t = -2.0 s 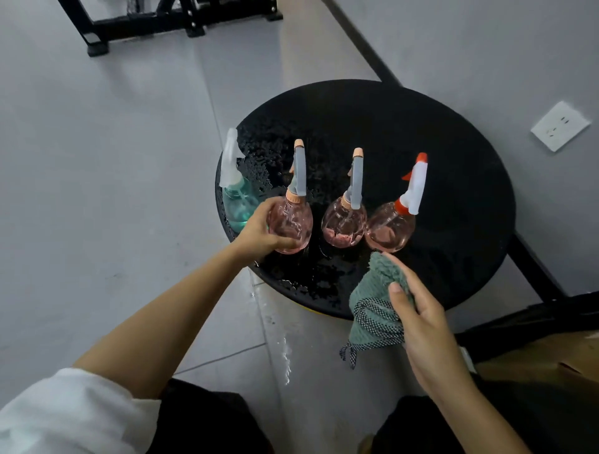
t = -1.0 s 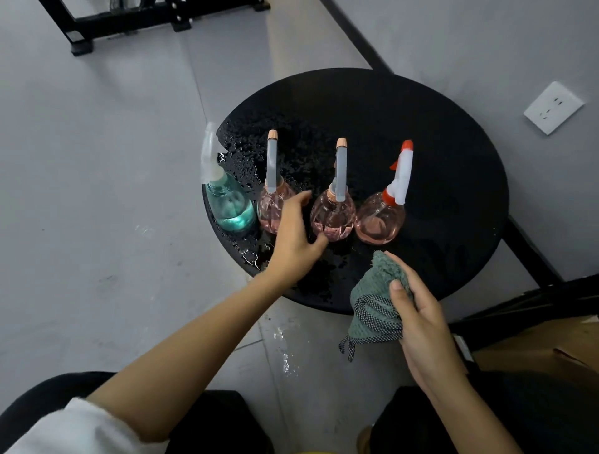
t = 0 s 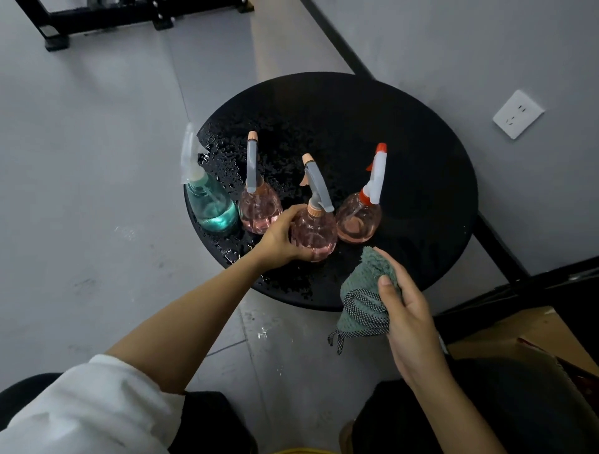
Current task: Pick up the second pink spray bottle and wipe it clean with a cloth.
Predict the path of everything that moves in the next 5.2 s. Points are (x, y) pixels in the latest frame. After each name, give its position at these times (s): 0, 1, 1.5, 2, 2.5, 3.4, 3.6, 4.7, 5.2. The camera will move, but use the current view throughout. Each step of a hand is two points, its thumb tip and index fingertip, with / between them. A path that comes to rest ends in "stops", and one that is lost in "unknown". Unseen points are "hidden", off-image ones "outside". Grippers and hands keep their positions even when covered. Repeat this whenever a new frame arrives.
pink spray bottle with grey and peach nozzle: (315, 227) (260, 393) (257, 449) outside outside outside outside outside outside
green cleaning cloth: (364, 296) (260, 368) (257, 379) (245, 331) (261, 332) (206, 436) (251, 325) (259, 332) (228, 413)
left hand: (320, 256)/(311, 211) (238, 404)/(343, 305) (218, 414)/(330, 336) (190, 412)/(306, 335) (225, 418)/(324, 366) (221, 390)/(299, 387) (231, 410)/(310, 396) (235, 415)/(312, 392) (232, 426)/(306, 404)
right hand: (379, 277)/(372, 249) (266, 439)/(271, 245) outside/(277, 260) (282, 337)/(236, 266) (261, 371)/(278, 246) outside/(201, 357) (264, 347)/(260, 252) (275, 360)/(274, 262) outside/(236, 332)

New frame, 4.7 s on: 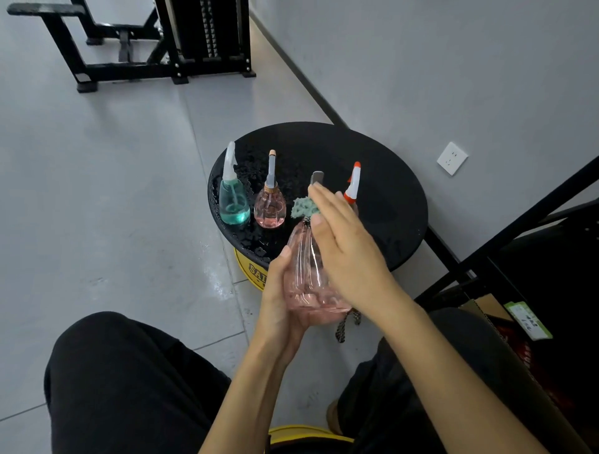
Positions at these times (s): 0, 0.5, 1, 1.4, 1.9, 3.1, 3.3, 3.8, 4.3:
pink spray bottle with grey and peach nozzle: (309, 262) (297, 262) (298, 258) (297, 272) (307, 261) (291, 256) (289, 257) (284, 261) (290, 263)
green cleaning cloth: (303, 209) (297, 222) (307, 230) (300, 235) (308, 215) (297, 218) (280, 249) (289, 236) (292, 238)
left hand: (291, 246)/(326, 237) (292, 244)/(324, 239) (306, 250)/(327, 245) (300, 244)/(332, 240) (298, 249)/(331, 240) (283, 246)/(319, 240) (280, 249)/(317, 240) (277, 245)/(310, 236) (279, 246)/(317, 238)
right hand: (313, 212)/(310, 181) (309, 234)/(301, 193) (309, 253)/(309, 200) (303, 256)/(299, 209) (314, 226)/(309, 188) (300, 237)/(301, 190) (285, 266)/(275, 218) (293, 256)/(285, 204) (296, 250)/(284, 206)

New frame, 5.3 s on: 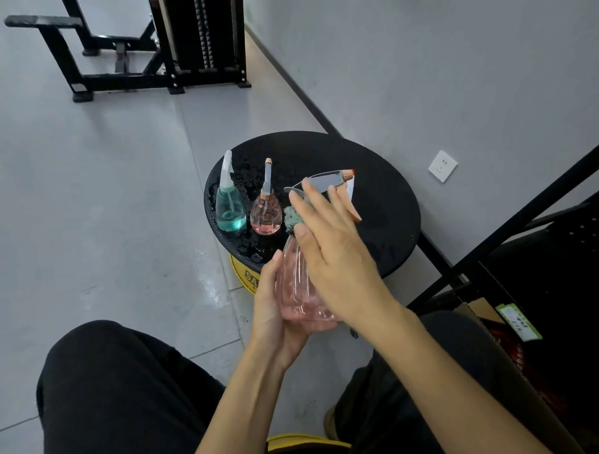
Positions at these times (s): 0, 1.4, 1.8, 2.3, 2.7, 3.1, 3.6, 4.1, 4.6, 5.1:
pink spray bottle with grey and peach nozzle: (299, 267) (286, 269) (308, 265) (304, 260) (316, 261) (318, 262) (319, 263) (316, 262) (325, 267) (320, 261)
green cleaning cloth: (293, 218) (295, 260) (293, 158) (298, 195) (309, 196) (309, 195) (301, 200) (302, 185) (302, 197) (310, 191)
left hand: (283, 249)/(321, 251) (276, 250)/(315, 255) (280, 254)/(321, 263) (275, 249)/(318, 252) (286, 252)/(331, 258) (290, 252)/(338, 260) (318, 276)/(339, 253) (323, 290)/(337, 260) (336, 300)/(339, 263) (326, 290)/(337, 257)
right hand: (298, 219)/(290, 186) (309, 277)/(288, 245) (304, 131)/(285, 96) (295, 199)/(283, 163) (318, 179)/(306, 154) (322, 189)/(305, 162) (310, 194)/(290, 173) (309, 209)/(292, 177) (314, 210)/(289, 190) (320, 201)/(308, 170)

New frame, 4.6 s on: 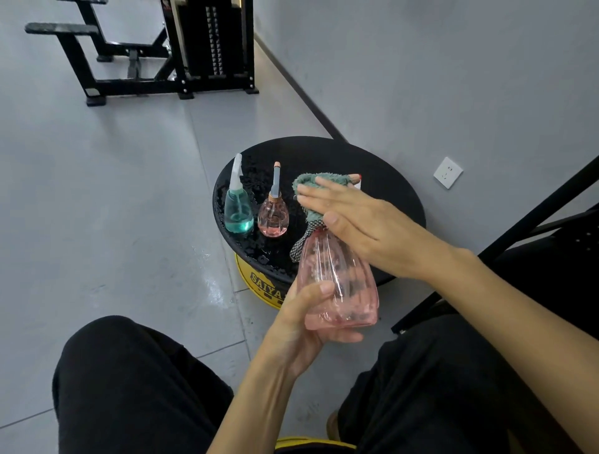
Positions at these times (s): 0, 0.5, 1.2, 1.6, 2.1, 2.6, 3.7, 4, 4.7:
pink spray bottle with grey and peach nozzle: (334, 266) (330, 259) (331, 261) (332, 261) (336, 266) (342, 270) (325, 270) (334, 264) (318, 267)
left hand: (347, 295)/(348, 263) (337, 286)/(346, 257) (338, 290)/(344, 256) (341, 291)/(343, 262) (347, 297)/(346, 265) (355, 300)/(352, 267) (337, 294)/(338, 261) (341, 298)/(344, 262) (329, 294)/(334, 259)
right hand: (325, 210)/(300, 192) (330, 202)/(318, 172) (330, 202)/(328, 169) (333, 192)/(332, 162) (323, 195)/(313, 168) (328, 197)/(318, 172) (313, 215)/(299, 188) (328, 196)/(320, 167) (315, 221)/(313, 182)

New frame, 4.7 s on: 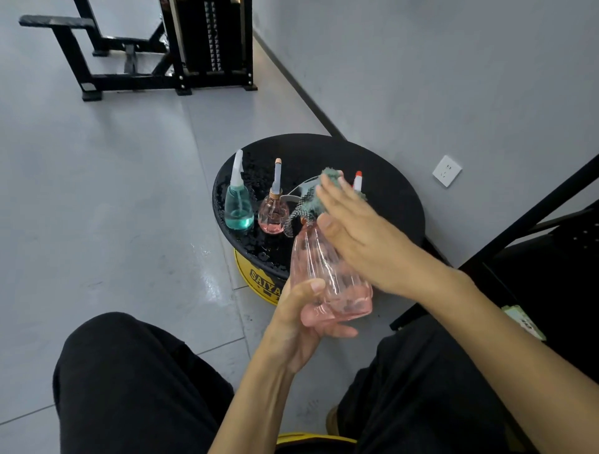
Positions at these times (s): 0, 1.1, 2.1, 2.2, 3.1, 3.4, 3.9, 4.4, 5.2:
pink spray bottle with grey and peach nozzle: (324, 262) (334, 266) (329, 267) (334, 265) (334, 269) (332, 271) (312, 264) (304, 261) (324, 277)
green cleaning cloth: (314, 198) (318, 210) (315, 211) (326, 199) (319, 213) (317, 214) (315, 244) (306, 272) (319, 244)
left hand: (336, 288)/(338, 255) (342, 292)/(346, 264) (342, 291)/(345, 267) (348, 292)/(350, 264) (347, 293)/(346, 263) (344, 296)/(345, 269) (338, 292)/(352, 277) (336, 298)/(338, 310) (335, 284)/(354, 278)
right hand: (322, 216)/(318, 178) (327, 206)/(312, 186) (322, 214)/(311, 185) (326, 209)/(333, 173) (323, 219)/(314, 187) (325, 215)/(308, 194) (330, 267)/(309, 240) (312, 274)/(306, 226) (307, 242)/(318, 196)

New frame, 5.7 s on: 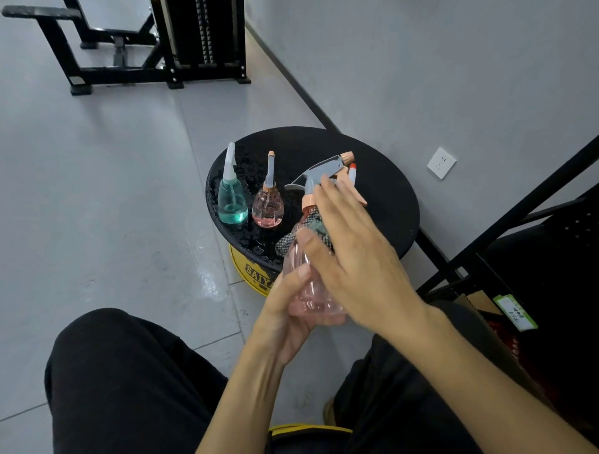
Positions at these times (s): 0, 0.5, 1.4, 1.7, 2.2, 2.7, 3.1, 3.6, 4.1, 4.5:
pink spray bottle with grey and peach nozzle: (304, 257) (314, 260) (297, 256) (297, 261) (300, 263) (303, 261) (302, 250) (300, 245) (294, 247) (296, 243)
green cleaning cloth: (310, 227) (307, 231) (295, 248) (297, 242) (304, 242) (305, 232) (306, 247) (307, 249) (302, 253) (299, 247)
left hand: (324, 277)/(342, 256) (321, 266)/(342, 261) (293, 241)/(327, 242) (294, 251)/(330, 261) (292, 247)/(325, 257) (294, 246)/(332, 255) (300, 243)/(332, 251) (307, 244)/(330, 251) (293, 252)/(324, 247) (305, 251)/(329, 257)
right hand: (301, 229)/(317, 178) (309, 227)/(306, 184) (295, 254)/(288, 212) (294, 243)/(288, 205) (294, 245)/(303, 192) (295, 230)/(302, 188) (295, 246)/(298, 199) (299, 252)/(306, 198) (294, 262)/(300, 206) (297, 247)/(305, 192)

